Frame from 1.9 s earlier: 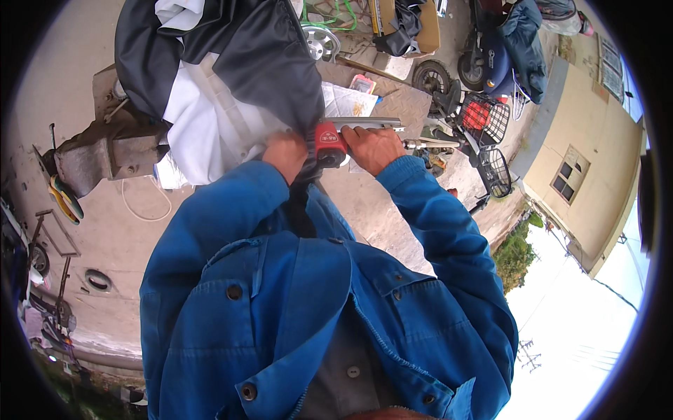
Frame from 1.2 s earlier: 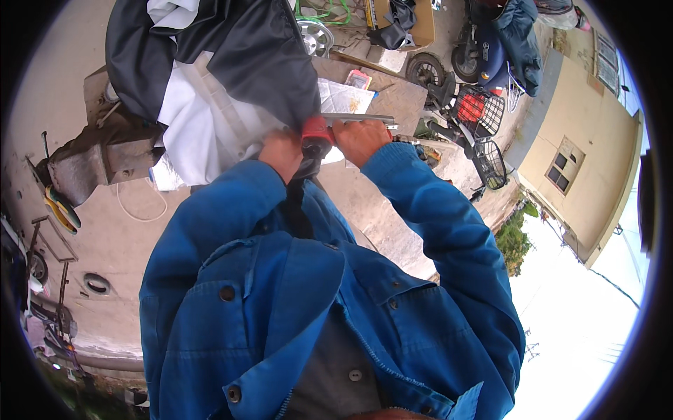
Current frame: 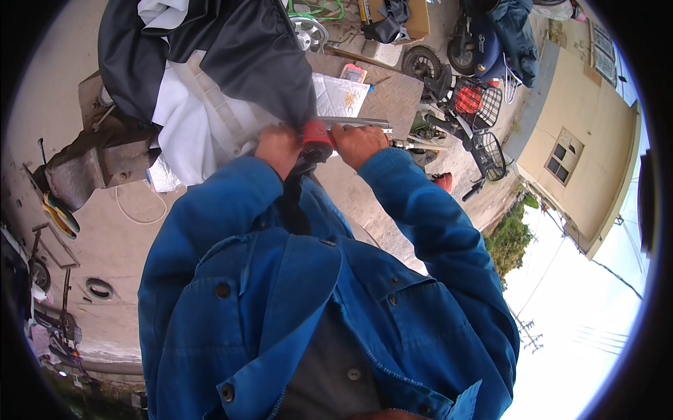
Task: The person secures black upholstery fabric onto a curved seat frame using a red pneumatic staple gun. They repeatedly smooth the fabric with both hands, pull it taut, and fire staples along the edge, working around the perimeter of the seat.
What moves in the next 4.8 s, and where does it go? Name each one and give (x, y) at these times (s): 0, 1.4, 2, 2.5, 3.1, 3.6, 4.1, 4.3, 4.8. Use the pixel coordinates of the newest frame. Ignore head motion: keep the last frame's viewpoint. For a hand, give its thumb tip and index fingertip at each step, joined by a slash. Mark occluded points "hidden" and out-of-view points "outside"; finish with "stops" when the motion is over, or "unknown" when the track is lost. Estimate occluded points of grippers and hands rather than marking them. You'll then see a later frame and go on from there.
red pneumatic staple gun: (326, 133) (330, 140) (327, 135) (336, 149) (322, 143) (347, 166) (332, 153) (326, 151) (332, 148)
right hand: (344, 139)/(343, 135) (343, 146)/(341, 141) (342, 144)/(338, 133) (347, 158)/(342, 145) (340, 153)/(339, 146) (356, 166)/(352, 163) (343, 159)/(341, 153) (340, 158)/(340, 151) (343, 155)/(341, 147)

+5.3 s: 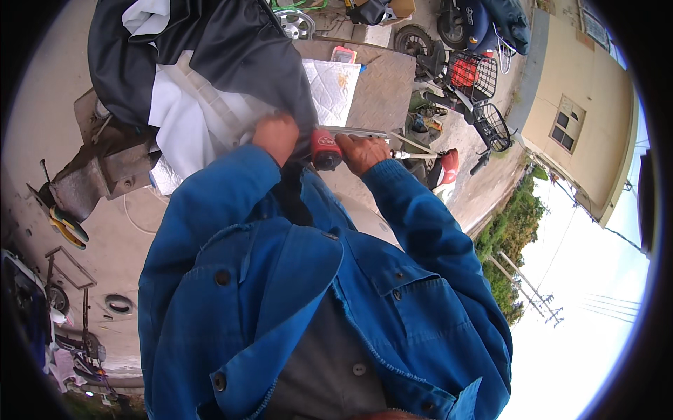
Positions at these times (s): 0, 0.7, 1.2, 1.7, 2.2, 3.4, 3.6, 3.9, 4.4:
red pneumatic staple gun: (334, 142) (319, 132) (359, 101) (359, 108) stops
seat with black upholstery cover: (213, 85) (214, 82) (201, 83) (219, 76) (221, 72) (226, 62) (229, 61) (236, 60) (245, 60)
left hand: (284, 127)/(277, 116) (292, 127)/(283, 118) (272, 123)/(267, 121) (271, 87)/(225, 78) (240, 70)/(243, 67) (242, 92)/(246, 92) (241, 93)/(251, 91) (243, 86)/(253, 85) (254, 76)/(250, 84)
right hand: (342, 149)/(340, 142) (337, 143)/(337, 136) (350, 117)/(364, 94) (297, 104)/(311, 82) (281, 99)/(289, 80) (280, 104)/(290, 86) (279, 105)/(289, 88) (280, 106)/(291, 88) (284, 105)/(294, 90)

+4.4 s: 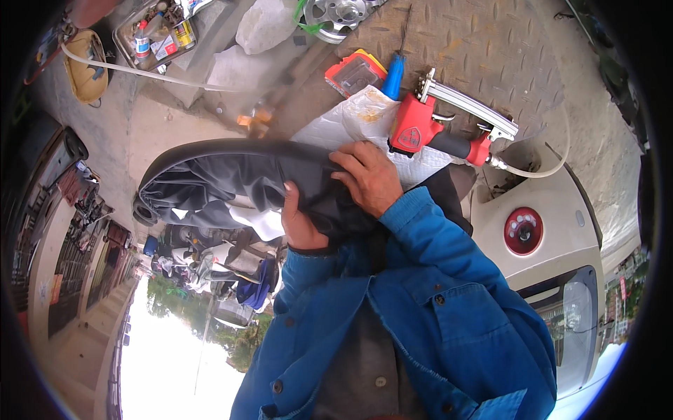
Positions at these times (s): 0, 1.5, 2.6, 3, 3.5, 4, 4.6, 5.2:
left hand: (281, 184)/(302, 165) (279, 191)/(301, 169) (280, 187)/(305, 163) (274, 181)/(300, 160) (272, 186)/(301, 161) (288, 178)/(302, 164) (296, 179)/(300, 158) (304, 179)/(302, 158)
right hand: (339, 177)/(336, 157) (348, 178)/(328, 149) (350, 173)/(337, 160) (349, 176)/(335, 164) (347, 191)/(317, 173) (342, 193)/(321, 185) (310, 175)/(291, 167) (287, 157)/(287, 134)

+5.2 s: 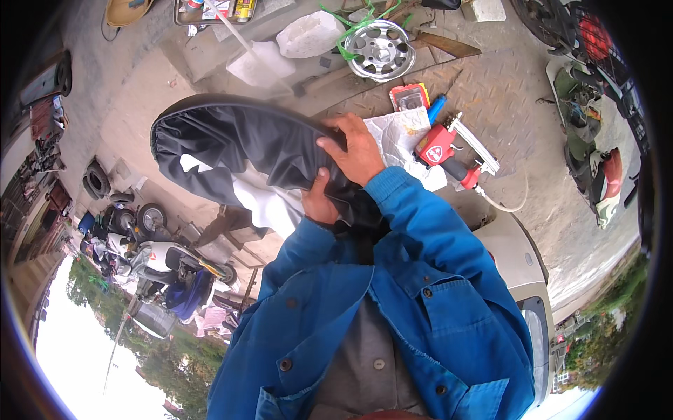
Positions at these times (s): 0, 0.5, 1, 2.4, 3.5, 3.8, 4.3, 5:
red pneumatic staple gun: (452, 151) (452, 151) (452, 151) (452, 151) (386, 144) (384, 138) (372, 135) (383, 135)
seat with black upholstery cover: (263, 163) (263, 162) (267, 163) (274, 164) (296, 149) stops
left hand: (324, 170)/(321, 153) (328, 166)/(322, 151) (325, 169)/(322, 157) (329, 149)/(318, 174) (347, 142)/(347, 156) (347, 143)/(349, 156) (355, 145)/(349, 156) (355, 145)/(350, 155)
right hand: (322, 143)/(330, 123) (322, 142)/(338, 126) (362, 151)/(363, 138) (347, 138)/(358, 133) (415, 146)/(388, 133) (409, 140)/(386, 128) (389, 133)/(386, 126) (401, 136)/(388, 125)

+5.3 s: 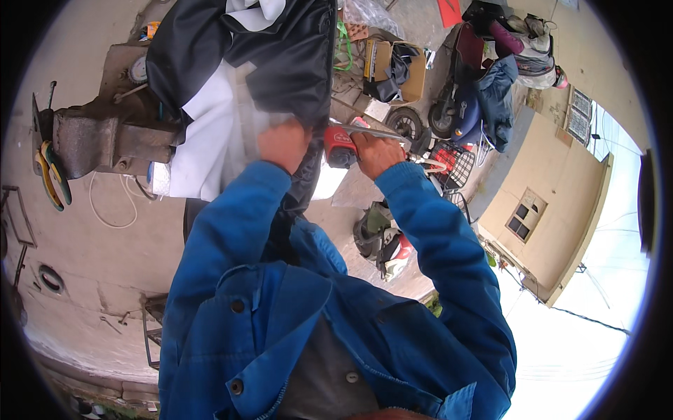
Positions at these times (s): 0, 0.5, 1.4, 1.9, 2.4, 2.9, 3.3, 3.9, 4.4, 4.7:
red pneumatic staple gun: (349, 141) (336, 137) (367, 151) (346, 148) (350, 155) (350, 155) (350, 155) (349, 152) (357, 148) (352, 167)
seat with black upholstery cover: (249, 98) (248, 99) (245, 91) (246, 90) (261, 100) (262, 95) (260, 93) (234, 92) (242, 100) (241, 100)
left hand: (310, 130)/(293, 135) (311, 131)/(296, 132) (312, 131)/(288, 133) (286, 128)/(278, 118) (289, 119)/(283, 117) (280, 118)/(270, 115) (277, 123)/(241, 123) (278, 128)/(249, 134) (293, 135)/(278, 137) (294, 137)/(284, 139)
right hand: (361, 153)/(354, 138) (352, 147)/(349, 141) (366, 167)/(369, 141) (336, 160)/(350, 143) (306, 142)/(320, 131) (302, 142)/(311, 134) (304, 145)/(317, 135) (336, 160)/(350, 144) (347, 166)/(363, 152) (356, 184)/(362, 162)

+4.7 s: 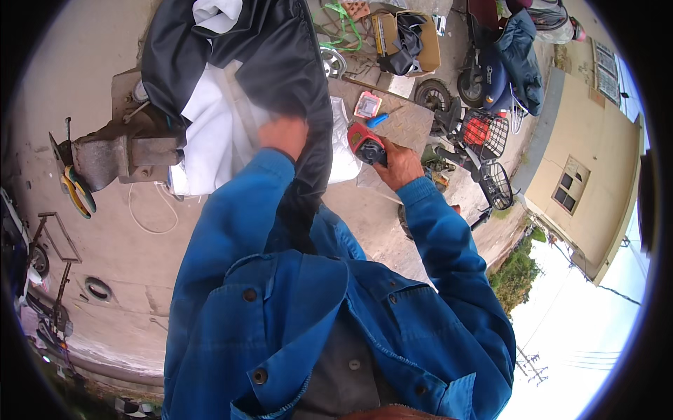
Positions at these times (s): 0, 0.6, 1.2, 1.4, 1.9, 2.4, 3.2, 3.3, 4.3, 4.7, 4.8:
red pneumatic staple gun: (369, 145) (343, 131) (359, 135) (357, 128) (350, 126) (346, 118) (346, 133) (343, 132) (363, 130) (358, 136) (358, 136)
seat with black upholstery cover: (245, 97) (248, 94) (251, 94) (249, 95) (251, 96) (252, 94) (250, 98) (250, 97) (243, 85) (247, 91) (258, 88)
left hand: (304, 123)/(295, 126) (305, 129)/(302, 130) (304, 128)/(305, 129) (306, 127)/(303, 129) (305, 130)/(305, 131) (306, 125)/(307, 125) (307, 130)/(303, 128) (307, 129)/(303, 127) (270, 99)/(266, 99) (275, 99)/(258, 93) (289, 107)/(279, 88)
right hand: (374, 162)/(377, 138) (353, 139)/(357, 133) (368, 141)/(365, 130) (367, 139)/(365, 127) (359, 130)/(361, 124) (360, 127)/(359, 119) (358, 142)/(359, 137) (356, 140)/(358, 135) (349, 148)/(368, 126) (303, 110)/(314, 94) (304, 110)/(314, 94)

